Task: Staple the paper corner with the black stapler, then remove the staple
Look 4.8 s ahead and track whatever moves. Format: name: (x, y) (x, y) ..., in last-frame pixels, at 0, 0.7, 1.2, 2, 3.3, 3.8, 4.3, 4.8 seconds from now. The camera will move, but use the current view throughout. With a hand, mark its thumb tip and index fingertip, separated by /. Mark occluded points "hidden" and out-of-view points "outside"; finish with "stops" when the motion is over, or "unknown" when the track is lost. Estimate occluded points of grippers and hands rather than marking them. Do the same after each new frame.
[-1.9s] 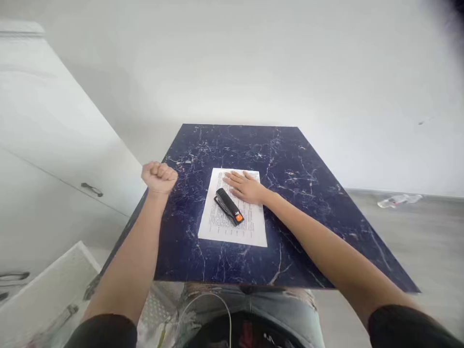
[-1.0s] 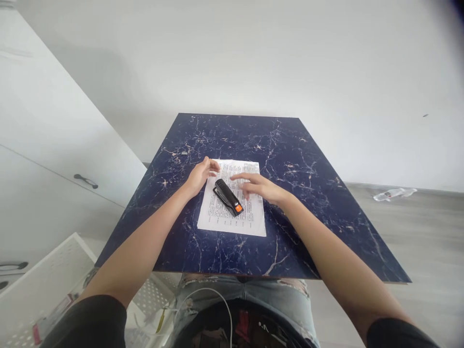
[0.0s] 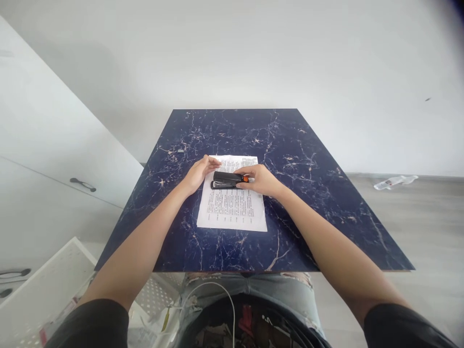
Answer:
right hand: (238, 185)/(231, 177) (249, 172)/(238, 171) (257, 157)/(251, 162) (259, 188)/(257, 185) (260, 186)/(267, 181) (254, 177)/(261, 172) (252, 173)/(252, 169) (246, 179)/(235, 176)

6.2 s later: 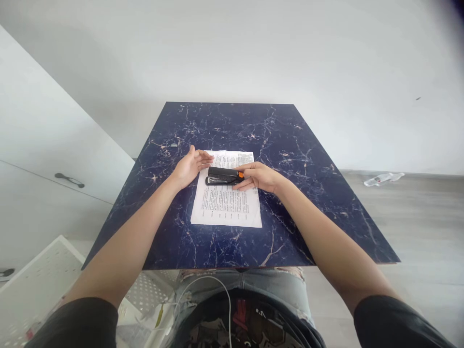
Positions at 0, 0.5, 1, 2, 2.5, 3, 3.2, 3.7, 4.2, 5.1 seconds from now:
black stapler with orange button: (225, 177) (226, 177) (225, 176) (230, 162) (237, 154) (228, 172) stops
small silver strip of staples: hidden hidden hidden hidden hidden (189, 149) (195, 155) (200, 162) (201, 168) hidden
left hand: (194, 143)/(208, 156) (194, 143)/(209, 156) (193, 143)/(207, 156) (205, 156)/(212, 156) (202, 154)/(206, 155) (191, 152)/(195, 148) (197, 158)/(202, 152) (193, 165)/(205, 159) (193, 172)/(207, 169) (171, 153)/(171, 146)
right hand: (241, 177)/(230, 173) (241, 177)/(230, 173) (231, 185)/(226, 175) (243, 173)/(227, 172) (249, 162)/(243, 151) (232, 178)/(232, 169) (232, 179)/(232, 171) unknown

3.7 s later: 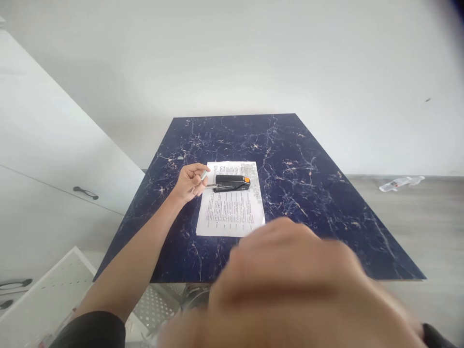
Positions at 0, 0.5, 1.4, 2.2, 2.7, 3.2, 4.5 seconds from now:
small silver strip of staples: (204, 176) (207, 182) hidden (288, 160) stops
left hand: (198, 178)/(209, 171) (198, 185)/(212, 181) (178, 166)/(178, 159) (184, 169)/(186, 167) (207, 178)/(207, 175) (214, 188)/(212, 184) (211, 192)/(213, 184)

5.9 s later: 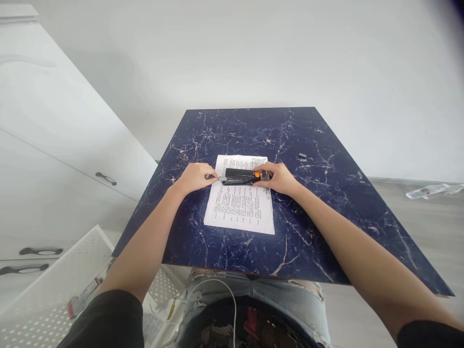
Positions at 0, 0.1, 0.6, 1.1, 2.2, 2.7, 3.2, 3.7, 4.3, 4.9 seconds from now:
black stapler with orange button: (242, 177) (242, 176) (243, 177) (243, 176) (291, 177) (289, 177) (279, 173) (277, 175) (272, 175) (285, 168)
printed white paper sheets: (241, 193) (241, 193) (241, 193) (241, 193) (240, 180) (242, 181) (242, 183) (242, 182) (242, 181) (243, 184)
left hand: (217, 178)/(217, 181) (219, 178)/(220, 181) (224, 179)/(224, 182) (221, 171)/(221, 169) (218, 162)/(223, 159) (219, 164)/(228, 165) (220, 166)/(228, 166) stops
right hand: (254, 184)/(253, 173) (254, 184)/(253, 174) (253, 185)/(253, 174) (244, 183)/(240, 171) (290, 182)/(283, 176) (284, 183)/(277, 174) (278, 178)/(271, 164) (277, 178)/(268, 165) (275, 177)/(263, 170) (283, 170)/(275, 157)

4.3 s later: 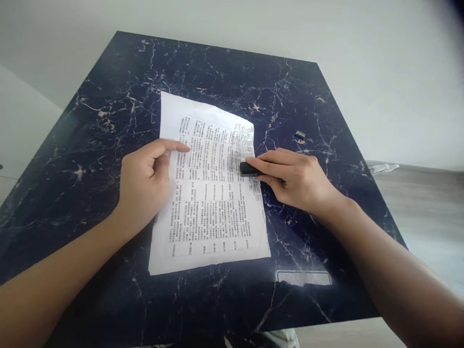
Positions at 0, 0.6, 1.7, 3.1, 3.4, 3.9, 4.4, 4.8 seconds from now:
black stapler with orange button: (258, 168) (280, 157) (206, 243) (215, 244) stops
printed white paper sheets: (210, 183) (212, 188) (220, 189) stops
left hand: (166, 153)/(187, 152) (169, 156)/(187, 154) (183, 163)/(194, 159) (185, 163)/(195, 159) stops
right hand: (264, 174)/(246, 162) (278, 163)/(269, 140) (204, 277)/(193, 239) (298, 211)/(298, 232) (307, 228)/(294, 244) (313, 240)/(298, 259) (319, 241)/(304, 258) (323, 247)/(299, 256)

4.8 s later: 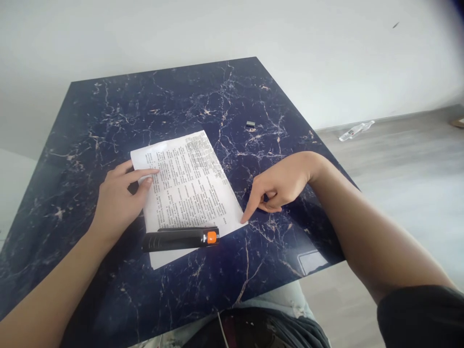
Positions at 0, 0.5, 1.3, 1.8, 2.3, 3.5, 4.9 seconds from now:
black stapler with orange button: (181, 239) (181, 239) (181, 239) (183, 238) (216, 232) (232, 221) (232, 221)
printed white paper sheets: (183, 193) (183, 193) (183, 193) (187, 195) (221, 191) stops
left hand: (150, 179)/(157, 173) (151, 178)/(157, 173) (147, 180)/(155, 171) (146, 177)/(147, 165) (127, 168)/(135, 162) outside outside
right hand: (272, 215)/(255, 229) (275, 217)/(267, 224) (290, 312)/(282, 343) (155, 250)/(151, 203) (205, 240)/(197, 203) (175, 166)/(181, 139) (127, 199)/(121, 178)

